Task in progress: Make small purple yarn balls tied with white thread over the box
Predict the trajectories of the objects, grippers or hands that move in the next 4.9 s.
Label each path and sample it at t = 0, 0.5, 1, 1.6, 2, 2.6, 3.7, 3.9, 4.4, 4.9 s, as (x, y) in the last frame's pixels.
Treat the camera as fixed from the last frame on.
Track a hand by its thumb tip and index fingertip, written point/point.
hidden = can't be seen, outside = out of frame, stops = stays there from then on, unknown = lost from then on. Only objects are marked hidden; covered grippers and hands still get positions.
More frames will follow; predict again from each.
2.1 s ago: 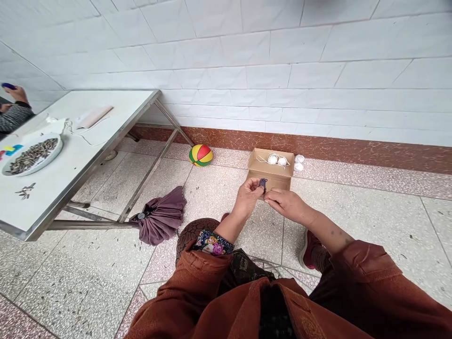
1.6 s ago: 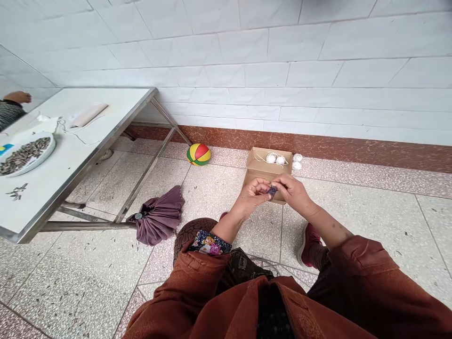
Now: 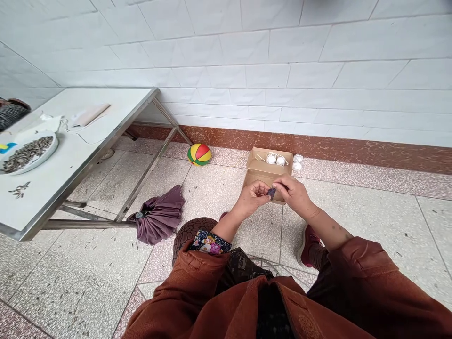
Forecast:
small purple yarn ball: (272, 192) (266, 184) (266, 186) (269, 186) (268, 186) (270, 186) (276, 191) (267, 191) (254, 191) (257, 195)
left hand: (274, 197)/(268, 190) (267, 188)/(261, 180) (270, 190)/(263, 185) (268, 191)/(264, 185) (269, 190)/(262, 185) (272, 190)/(265, 185) (274, 190)/(267, 185) (269, 194)/(267, 189) (260, 188)/(260, 188) (257, 194)/(256, 190)
right hand: (273, 185)/(272, 188) (270, 192)/(268, 195) (273, 189)/(271, 191) (271, 188)/(269, 192) (270, 194)/(268, 195) (272, 197)/(269, 199) (277, 197)/(275, 199) (272, 198)/(271, 202) (264, 198)/(263, 200) (264, 203)/(257, 198)

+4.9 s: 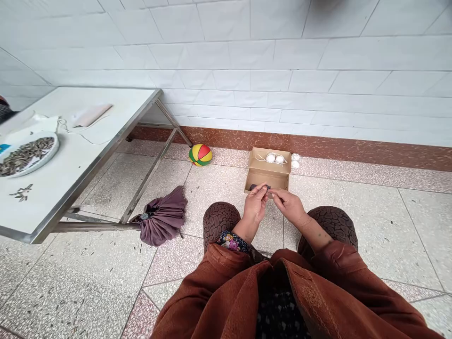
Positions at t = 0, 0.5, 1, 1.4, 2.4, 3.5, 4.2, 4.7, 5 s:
small purple yarn ball: (267, 188) (281, 199) (280, 213) (279, 215) (294, 241) (286, 224) (276, 221) (282, 229) (286, 231)
left hand: (267, 187)/(265, 184) (283, 202)/(280, 197) (284, 216)/(281, 207) (281, 220)/(276, 211) (297, 245)/(287, 236) (287, 232)/(277, 225) (280, 223)/(269, 218) (283, 233)/(273, 226) (285, 239)/(275, 231)
right hand: (274, 196)/(267, 192) (282, 203)/(280, 204) (283, 213)/(282, 214) (282, 209)/(281, 209) (293, 230)/(287, 231) (286, 243)/(283, 245) (281, 237)/(278, 238) (284, 240)/(280, 241) (289, 234)/(284, 236)

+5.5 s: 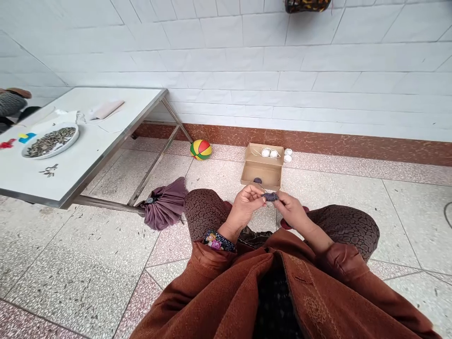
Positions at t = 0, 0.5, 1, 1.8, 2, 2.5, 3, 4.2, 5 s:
small purple yarn ball: (270, 197) (268, 197) (267, 197) (271, 203) (262, 194) (265, 200) (268, 201) (269, 205) (260, 197)
left hand: (268, 199)/(261, 196) (265, 199)/(259, 196) (265, 199)/(259, 196) (268, 203)/(262, 199) (261, 196)/(255, 194) (266, 202)/(259, 199) (267, 203)/(260, 200) (272, 210)/(267, 202) (263, 201)/(256, 196)
right hand: (272, 198)/(270, 203) (269, 204)/(268, 211) (269, 206)/(267, 210) (274, 198)/(272, 204) (267, 212)/(264, 215) (267, 211)/(265, 215) (270, 206)/(274, 213) (273, 204)/(271, 207) (262, 220)/(261, 223)

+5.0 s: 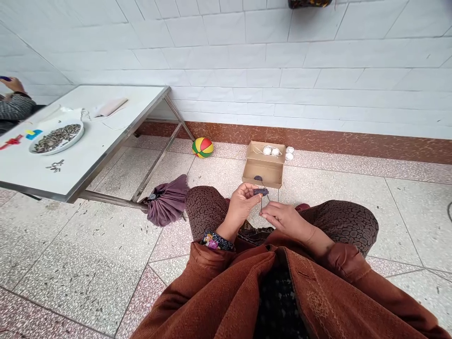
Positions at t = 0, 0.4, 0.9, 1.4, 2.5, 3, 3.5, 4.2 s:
small purple yarn ball: (261, 192) (270, 202) (270, 202) (270, 198) (262, 181) (263, 183) (268, 193) (273, 194)
left hand: (265, 196)/(258, 190) (271, 208)/(267, 200) (271, 208)/(264, 199) (271, 204)/(264, 197) (265, 187)/(256, 183) (266, 191)/(260, 181) (271, 198)/(266, 190) (275, 199)/(269, 193)
right hand: (264, 214)/(262, 217) (269, 191)/(267, 197) (271, 196)/(269, 201) (271, 201)/(270, 206) (263, 196)/(261, 200) (267, 188)/(264, 193) (270, 184)/(268, 188) (272, 185)/(271, 188)

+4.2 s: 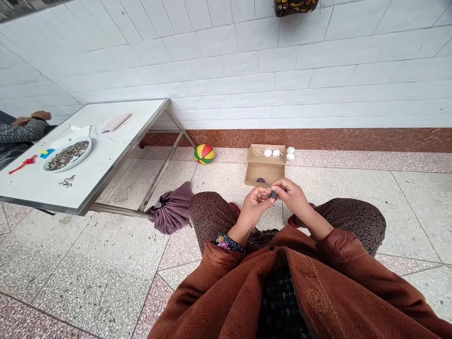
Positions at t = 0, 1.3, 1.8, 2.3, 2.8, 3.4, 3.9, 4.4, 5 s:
small purple yarn ball: (273, 195) (270, 198) (270, 196) (266, 196) (261, 192) (261, 191) (261, 191) (267, 194) (271, 197)
left hand: (276, 200)/(270, 194) (273, 199)/(269, 194) (273, 201)/(268, 195) (270, 201)/(264, 195) (265, 196)/(259, 191) (266, 196)/(258, 191) (265, 195)/(258, 192) (269, 199)/(264, 195) (270, 199)/(266, 195)
right hand: (272, 186)/(272, 189) (270, 192)/(268, 194) (272, 192)/(270, 194) (267, 193)/(266, 197) (265, 204)/(263, 206) (265, 205)/(264, 208) (267, 202)/(265, 206) (270, 191)/(270, 195) (273, 193)/(271, 197)

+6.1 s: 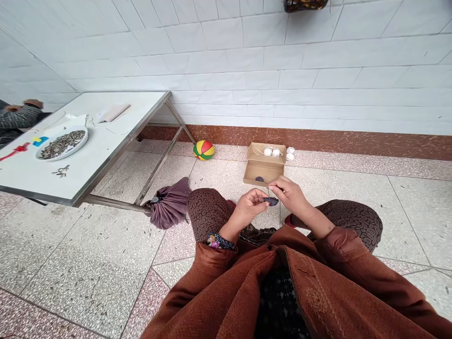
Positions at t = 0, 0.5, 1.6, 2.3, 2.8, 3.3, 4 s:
small purple yarn ball: (271, 202) (267, 198) (272, 203) (273, 203) (274, 202) (262, 196) (270, 200)
left hand: (271, 204)/(265, 199) (268, 202)/(264, 198) (269, 203)/(264, 201) (274, 207)/(268, 200) (272, 205)/(266, 201) (260, 199)/(256, 196) (272, 204)/(266, 197)
right hand: (269, 188)/(268, 193) (267, 195)/(266, 199) (269, 193)/(268, 197) (273, 191)/(272, 193) (272, 191)/(271, 193) (264, 208)/(261, 210) (271, 191)/(268, 194)

